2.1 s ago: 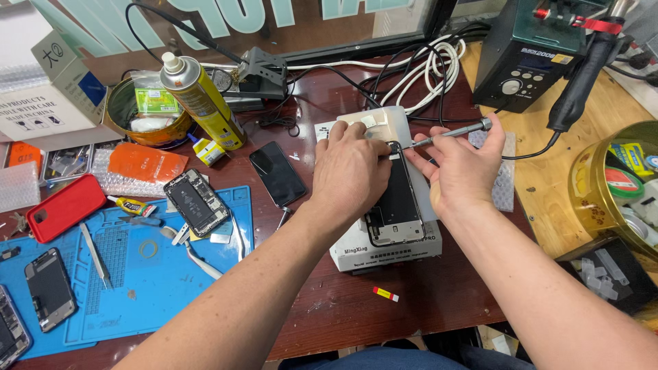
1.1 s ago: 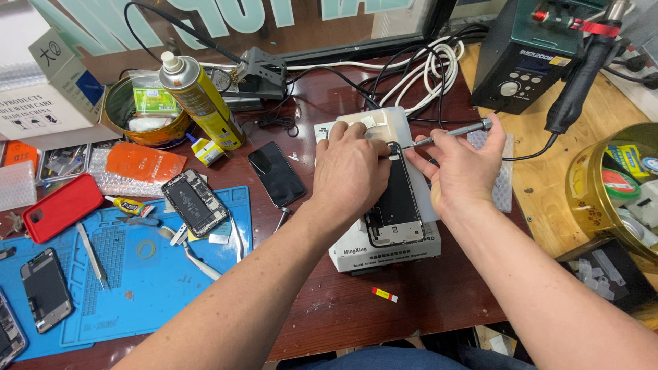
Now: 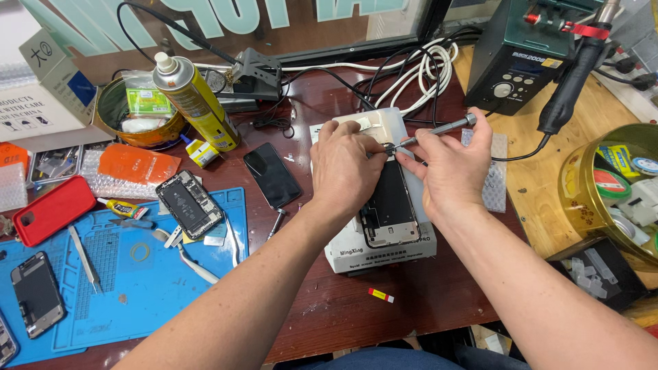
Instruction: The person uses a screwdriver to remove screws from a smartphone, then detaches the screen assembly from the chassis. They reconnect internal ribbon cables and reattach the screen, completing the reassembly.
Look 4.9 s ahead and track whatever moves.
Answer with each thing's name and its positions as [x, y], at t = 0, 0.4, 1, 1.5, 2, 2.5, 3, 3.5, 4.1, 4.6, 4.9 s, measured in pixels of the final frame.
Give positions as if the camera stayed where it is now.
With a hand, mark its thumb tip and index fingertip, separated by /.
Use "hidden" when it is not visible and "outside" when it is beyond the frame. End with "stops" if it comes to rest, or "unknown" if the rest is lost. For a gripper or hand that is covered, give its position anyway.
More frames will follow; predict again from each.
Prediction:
grey metal precision screwdriver: [437, 132] [438, 132] [451, 130] [446, 131] [439, 133] [441, 121] [444, 111] [443, 113] [428, 113] stops
left hand: [381, 159]/[380, 150] [382, 159]/[380, 150] [377, 158]/[381, 150] [378, 156]/[381, 149] [390, 157]/[382, 147] [389, 152]/[381, 150] [390, 150]/[382, 149] [390, 152]/[381, 151] [389, 175]/[382, 150] stops
right hand: [421, 135]/[467, 108] [423, 135]/[466, 109] [438, 130]/[485, 107] [431, 133]/[479, 105] [431, 130]/[461, 112] [430, 121]/[480, 89] [429, 113]/[486, 71] [428, 116]/[484, 73] [420, 121]/[461, 62] [419, 124]/[454, 67] [418, 124]/[452, 68]

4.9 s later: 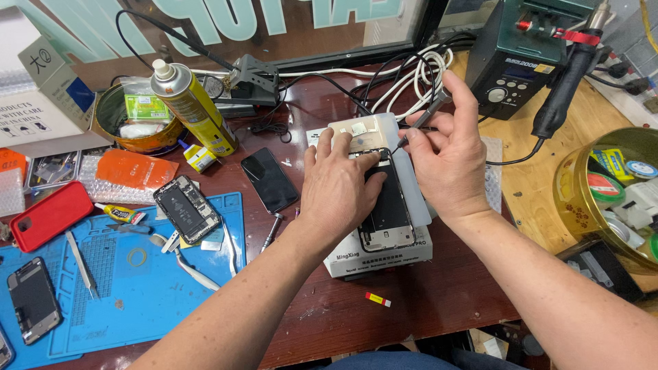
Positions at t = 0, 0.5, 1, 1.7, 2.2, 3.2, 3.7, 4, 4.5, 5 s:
grey metal precision screwdriver: [421, 120] [411, 122] [395, 124] [400, 125] [402, 121] [398, 116] [423, 101] [418, 105] [413, 104] [412, 105]
right hand: [412, 130]/[445, 76] [402, 132]/[427, 79] [389, 117]/[394, 98] [393, 131]/[395, 114] [398, 131]/[384, 102] [384, 130]/[394, 100] [413, 97]/[446, 61] [414, 102]/[454, 78] [407, 101]/[439, 73] [405, 103]/[436, 74]

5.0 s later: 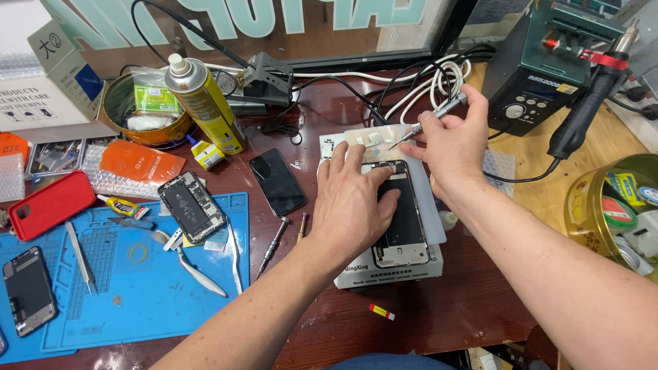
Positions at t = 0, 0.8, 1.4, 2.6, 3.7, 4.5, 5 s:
grey metal precision screwdriver: [430, 119] [432, 115] [417, 117] [421, 117] [408, 133] stops
left hand: [394, 197]/[389, 172] [385, 173]/[367, 155] [375, 165]/[366, 168] [378, 164]/[367, 167] [404, 216]/[381, 170] stops
right hand: [423, 116]/[457, 89] [430, 108]/[469, 79] [413, 109]/[448, 71] [416, 111]/[452, 71] [395, 139]/[424, 89] [394, 140]/[422, 92] [392, 142]/[417, 94]

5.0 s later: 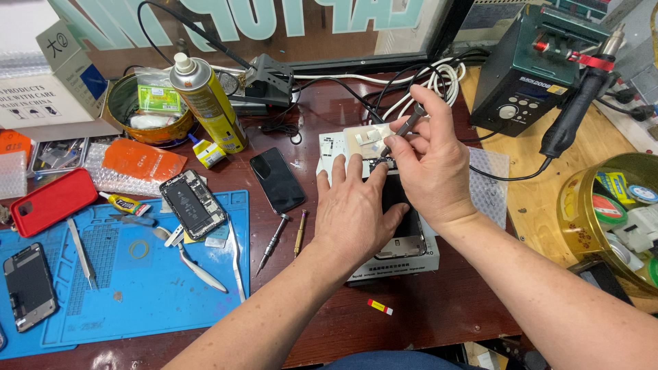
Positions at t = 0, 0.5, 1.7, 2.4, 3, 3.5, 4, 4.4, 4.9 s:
grey metal precision screwdriver: [404, 129] [391, 135] [390, 139] [402, 125] [478, 161] [488, 183] [497, 220] [472, 246] [479, 267]
left hand: [401, 212]/[380, 168] [403, 210]/[380, 166] [404, 211]/[381, 167] [401, 211]/[378, 178] [403, 202]/[385, 166] [405, 204]/[393, 166] [389, 196]/[346, 175] [351, 217]/[347, 193] [357, 228]/[359, 217]
right hand: [391, 137]/[415, 91] [387, 130]/[391, 116] [392, 140]/[375, 113] [401, 117]/[402, 95] [489, 157]/[482, 156] [495, 180]/[482, 180] [485, 225]/[487, 228] [464, 253]/[474, 253] [424, 212]/[423, 201]

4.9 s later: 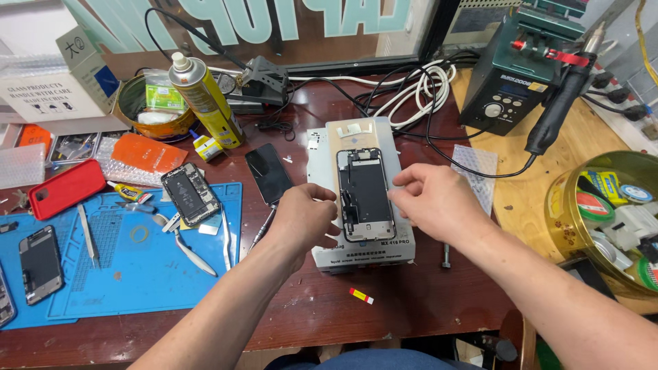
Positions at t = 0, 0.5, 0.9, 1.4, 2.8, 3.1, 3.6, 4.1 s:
phone screen assembly with ribbon cables: [365, 194] [371, 189] [372, 191] [382, 146] [348, 110] [345, 122] [311, 153] [303, 154]
left hand: [331, 210]/[336, 201] [345, 208]/[348, 201] [343, 210]/[350, 204] [334, 159]/[345, 172] [264, 52]/[351, 79] [301, 106]/[319, 135] [251, 172]/[257, 177] [191, 192]/[170, 198]
right hand: [395, 196]/[398, 187] [388, 198]/[391, 184] [393, 196]/[390, 191] [410, 157]/[404, 143] [382, 137]/[387, 108] [381, 122]/[375, 117] [332, 143]/[321, 145] [327, 149]/[316, 151]

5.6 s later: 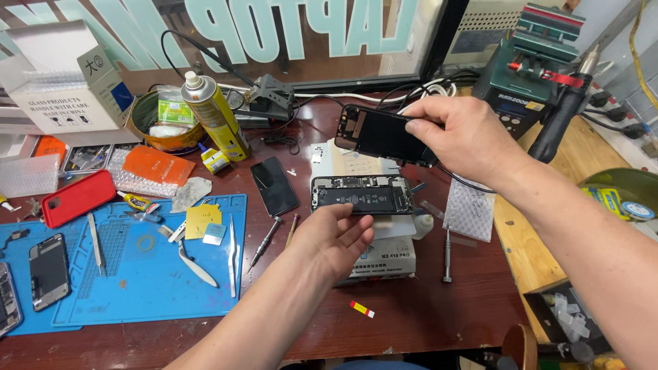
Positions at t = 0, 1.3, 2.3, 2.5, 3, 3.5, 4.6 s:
phone screen assembly with ribbon cables: [389, 137] [363, 159] [365, 165] stops
left hand: [348, 205]/[351, 208] [338, 160]/[343, 161] [338, 164]/[347, 162] stops
right hand: [409, 127]/[403, 116] [388, 186]/[382, 176] [392, 207]/[368, 193] [392, 207]/[368, 194] [388, 208]/[365, 190] [392, 213]/[368, 195] [387, 209]/[366, 191]

